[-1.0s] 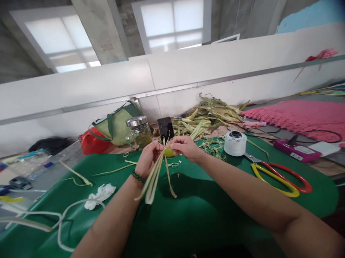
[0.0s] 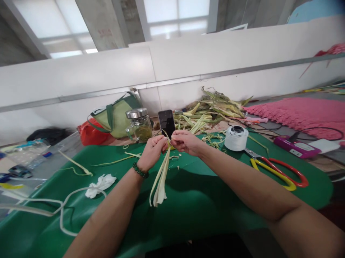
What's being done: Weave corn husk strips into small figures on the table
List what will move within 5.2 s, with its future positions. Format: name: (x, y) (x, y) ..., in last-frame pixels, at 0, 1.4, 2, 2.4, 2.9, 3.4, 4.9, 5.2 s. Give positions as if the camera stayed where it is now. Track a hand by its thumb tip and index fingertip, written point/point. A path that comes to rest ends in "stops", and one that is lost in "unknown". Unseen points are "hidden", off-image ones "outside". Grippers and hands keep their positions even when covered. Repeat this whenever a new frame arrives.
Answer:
bundle of pale corn husk strips: (164, 168) (165, 166) (169, 165) (170, 166) (171, 164) (178, 162) (181, 153) (181, 154)
left hand: (170, 138)/(164, 150) (169, 136)/(163, 145) (172, 147)/(173, 150) (173, 148)/(174, 152) (170, 144)/(169, 146) (168, 140)/(166, 138) (171, 142)/(170, 137) (169, 141)/(169, 135)
right hand: (170, 138)/(176, 140) (173, 148)/(177, 151) (173, 142)/(170, 142) (175, 139)/(174, 142) (176, 143)/(171, 139) (165, 146)/(167, 146) (170, 139)/(172, 143) (169, 139)/(171, 142)

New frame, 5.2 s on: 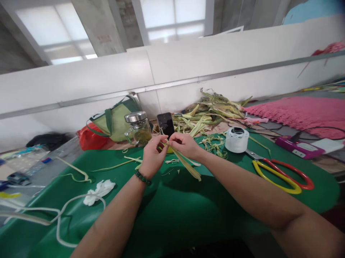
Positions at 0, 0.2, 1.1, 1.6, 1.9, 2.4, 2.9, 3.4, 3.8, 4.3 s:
bundle of pale corn husk strips: (181, 158) (177, 160) (178, 159) (182, 162) (178, 163) (168, 163) (176, 161) (170, 160) (167, 163) (170, 166)
left hand: (168, 144)/(168, 138) (167, 143)/(169, 144) (165, 142)/(167, 145) (173, 144)/(172, 151) (170, 142)/(167, 150) (167, 141)/(167, 147) (170, 140)/(172, 144) (171, 143)/(168, 146) (172, 147)/(168, 149) (172, 150)/(168, 151)
right hand: (169, 142)/(170, 146) (169, 142)/(171, 145) (172, 139)/(174, 142) (175, 139)/(178, 141) (175, 133)/(182, 137) (168, 150)/(171, 145) (168, 141)/(170, 144) (176, 136)/(178, 138) (169, 152)/(169, 151) (179, 147)/(180, 153)

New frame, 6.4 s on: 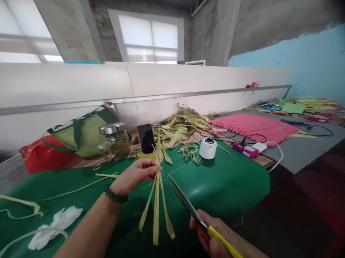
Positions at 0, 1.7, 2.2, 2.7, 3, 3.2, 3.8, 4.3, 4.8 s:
bundle of pale corn husk strips: (158, 186) (166, 193) (164, 197) (163, 203) (163, 203) (163, 201) (144, 178) (148, 172) (146, 147)
large scissors with red and yellow handles: (202, 224) hidden (194, 206) (197, 198) (196, 197) (199, 197) hidden hidden (241, 163)
left hand: (162, 169)/(160, 172) (163, 172)/(159, 169) (161, 177)/(159, 175) (160, 181)/(160, 179) (160, 182)/(160, 179) (159, 181)/(159, 179) (149, 157)/(147, 157) (147, 152)/(142, 155) (134, 148)/(131, 148)

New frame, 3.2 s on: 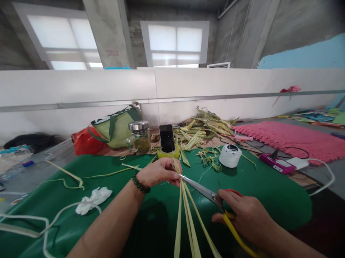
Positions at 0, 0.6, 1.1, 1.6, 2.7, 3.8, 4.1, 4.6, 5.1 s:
bundle of pale corn husk strips: (184, 197) (164, 174) (168, 169) (168, 145) (167, 144) (167, 145) (170, 147) (171, 150) (173, 158)
large scissors with red and yellow handles: (220, 203) hidden hidden (271, 177) stops
left hand: (182, 177)/(180, 176) (170, 154)/(168, 154) (168, 150)/(164, 152) (158, 144)/(155, 144) (177, 158)/(177, 160) (175, 151)/(174, 154) (176, 153)/(175, 154) (172, 150)/(175, 156) (181, 165)/(181, 163)

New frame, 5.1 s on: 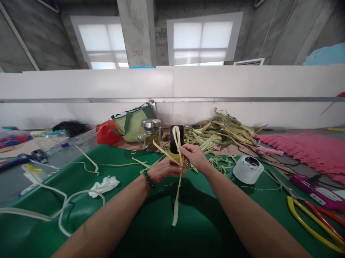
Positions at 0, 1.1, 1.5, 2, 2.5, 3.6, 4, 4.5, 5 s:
bundle of pale corn husk strips: (180, 161) (175, 160) (177, 158) (174, 158) (174, 152) (179, 159) (177, 161) (178, 164) (174, 161)
left hand: (187, 170)/(187, 167) (183, 157)/(182, 161) (184, 156)/(182, 159) (179, 152)/(177, 158) (177, 148)/(177, 152) (177, 160)/(182, 162) (180, 159)/(181, 159) (184, 167)/(184, 164) (183, 162)/(180, 163)
right hand: (177, 148)/(180, 154) (179, 156)/(178, 152) (178, 147)/(180, 153) (175, 165)/(172, 160) (179, 146)/(182, 154) (176, 155)/(176, 159) (176, 155)/(178, 156) (177, 156)/(178, 158) (179, 168)/(181, 163)

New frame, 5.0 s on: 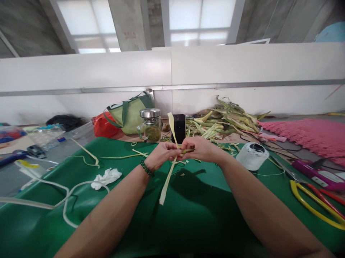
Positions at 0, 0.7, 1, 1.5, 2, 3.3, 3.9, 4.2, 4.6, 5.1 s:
bundle of pale corn husk strips: (176, 150) (176, 152) (177, 152) (178, 160) (174, 145) (174, 146) (175, 145) (174, 145) (169, 153) (170, 151)
left hand: (185, 151)/(182, 152) (187, 152)/(185, 154) (185, 153)/(183, 155) (186, 159)/(183, 163) (180, 138)/(174, 151) (179, 147)/(180, 146) (181, 142)/(180, 145) stops
right hand: (181, 157)/(183, 152) (182, 152)/(186, 158) (184, 150)/(186, 153) (174, 148)/(178, 153) (176, 151)/(175, 153) (177, 149)/(176, 151) (179, 147)/(179, 151) (180, 146)/(180, 150) (172, 152)/(174, 152) (171, 152)/(175, 153)

